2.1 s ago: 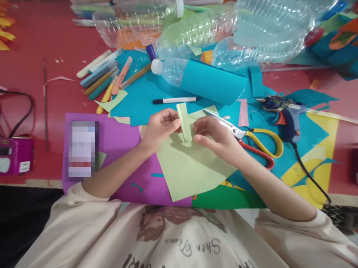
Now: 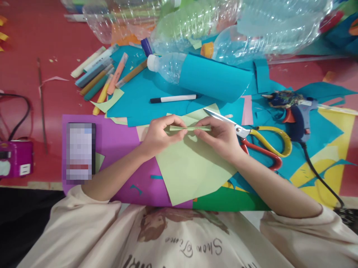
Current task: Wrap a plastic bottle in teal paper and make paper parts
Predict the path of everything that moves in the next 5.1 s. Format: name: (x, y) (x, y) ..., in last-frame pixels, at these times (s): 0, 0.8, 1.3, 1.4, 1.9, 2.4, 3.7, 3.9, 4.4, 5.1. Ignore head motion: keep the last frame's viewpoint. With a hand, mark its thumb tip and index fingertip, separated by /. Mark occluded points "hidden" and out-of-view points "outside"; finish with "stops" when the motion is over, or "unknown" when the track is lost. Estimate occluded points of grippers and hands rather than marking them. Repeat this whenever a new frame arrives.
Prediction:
left hand: (186, 130)/(184, 132) (187, 129)/(182, 129) (190, 134)/(189, 105) (190, 134)/(188, 103) (191, 133)/(188, 102) (189, 133)/(191, 107) (185, 128)/(185, 102) (184, 129)/(185, 104) (185, 129)/(185, 106) (187, 131)/(188, 108)
right hand: (192, 131)/(193, 131) (196, 128)/(198, 128) (194, 130)/(196, 132) (194, 130)/(195, 132) (194, 129)/(194, 133) (194, 129)/(194, 135) (200, 130)/(194, 127) (198, 129)/(192, 126) (199, 130)/(191, 128) (199, 127)/(194, 125)

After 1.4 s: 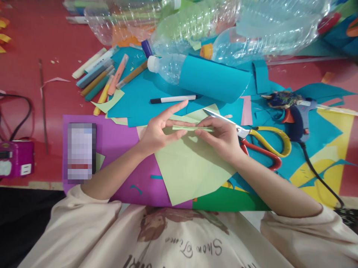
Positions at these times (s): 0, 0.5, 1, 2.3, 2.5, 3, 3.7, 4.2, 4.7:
thin rolled light green paper tube: (192, 128) (192, 129) (192, 129) (192, 126) (192, 126) (192, 126) (188, 125) (185, 124) (169, 101)
left hand: (190, 134)/(188, 103) (190, 133)/(188, 103) (189, 133)/(191, 107) (185, 129)/(185, 103) (184, 129)/(185, 104) (185, 129)/(185, 106) (187, 131)/(188, 108) (188, 129)/(189, 110) (169, 102)/(171, 95)
right hand: (194, 131)/(194, 132) (194, 129)/(194, 133) (194, 129)/(194, 135) (200, 130)/(194, 127) (198, 130)/(192, 126) (198, 130)/(191, 128) (199, 127)/(193, 125) (200, 125)/(196, 122) (215, 116)/(199, 135)

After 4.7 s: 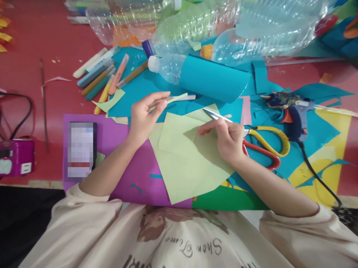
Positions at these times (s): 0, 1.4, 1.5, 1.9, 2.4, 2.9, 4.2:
small light green paper rectangle: (181, 136) (188, 141) (188, 142) (187, 144) (190, 143) (190, 145) (190, 142)
left hand: (169, 102)/(171, 95) (186, 127)/(191, 122) (185, 126)/(191, 124) (183, 124)/(190, 122) (180, 128)/(190, 122) (180, 130)/(192, 127) (184, 131)/(188, 125)
right hand: (215, 115)/(199, 134) (198, 127)/(196, 126) (197, 127)/(196, 125) (222, 112)/(214, 123) (201, 125)/(196, 124) (201, 124)/(193, 126) (199, 127)/(195, 128)

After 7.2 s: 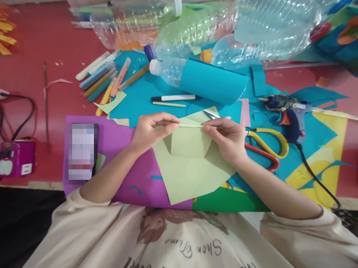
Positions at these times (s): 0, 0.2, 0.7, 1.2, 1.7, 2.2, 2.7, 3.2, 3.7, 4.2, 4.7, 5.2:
small light green paper rectangle: (190, 141) (188, 148) (188, 145) (190, 144) (189, 146) (189, 146) (189, 146) (189, 151) (188, 151) (188, 147) stops
left hand: (181, 125)/(180, 123) (187, 136)/(189, 129) (185, 131)/(187, 129) (185, 130)/(187, 128) (186, 129)/(189, 129) (185, 131)/(189, 128) (185, 132)/(189, 128) (189, 137)/(191, 134) (188, 137)/(189, 138) (187, 135)/(190, 131) stops
right hand: (201, 127)/(201, 129) (196, 132)/(194, 134) (198, 129)/(196, 131) (197, 130)/(196, 131) (197, 132)/(194, 127) (198, 132)/(193, 129) (199, 132)/(194, 130) (191, 137)/(188, 136) (191, 136)/(188, 137) (193, 133)/(191, 133) (194, 134)/(190, 134) (194, 133)/(194, 134)

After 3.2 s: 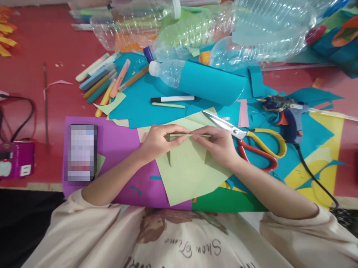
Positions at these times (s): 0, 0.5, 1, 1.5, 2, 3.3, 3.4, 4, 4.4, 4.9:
left hand: (188, 137)/(190, 135) (187, 137)/(188, 138) (186, 135)/(190, 131) (187, 135)/(188, 132) (185, 134)/(187, 132) (186, 132)/(188, 125) (187, 132)/(188, 130) (185, 131)/(181, 133) (188, 136)/(189, 133) (187, 132)/(186, 131)
right hand: (190, 138)/(187, 137) (190, 137)/(187, 138) (193, 134)/(190, 134) (194, 135)/(190, 135) (193, 133)/(193, 134) (193, 132)/(195, 135) (194, 132)/(195, 134) (194, 133)/(195, 135) (192, 135)/(193, 137) (195, 130)/(196, 131)

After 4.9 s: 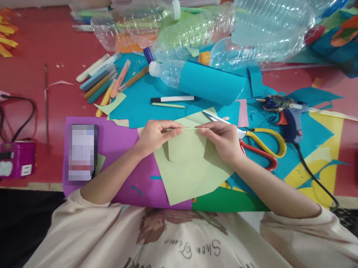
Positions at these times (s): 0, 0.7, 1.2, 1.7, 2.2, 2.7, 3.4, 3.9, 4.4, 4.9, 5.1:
left hand: (187, 131)/(186, 131) (184, 127)/(186, 126) (184, 129)/(186, 128) (183, 130)/(187, 129) (184, 137)/(188, 136) (188, 136)/(189, 138) (187, 140)/(190, 141) (190, 135)/(193, 135) stops
right hand: (195, 129)/(196, 131) (196, 130)/(195, 128) (196, 132)/(195, 129) (196, 133)/(196, 129) (192, 137)/(189, 137) (192, 138)/(189, 137) (191, 135)/(192, 145) (191, 135)/(191, 141) (190, 136)/(190, 138) (191, 135)/(194, 137) (192, 136)/(196, 138)

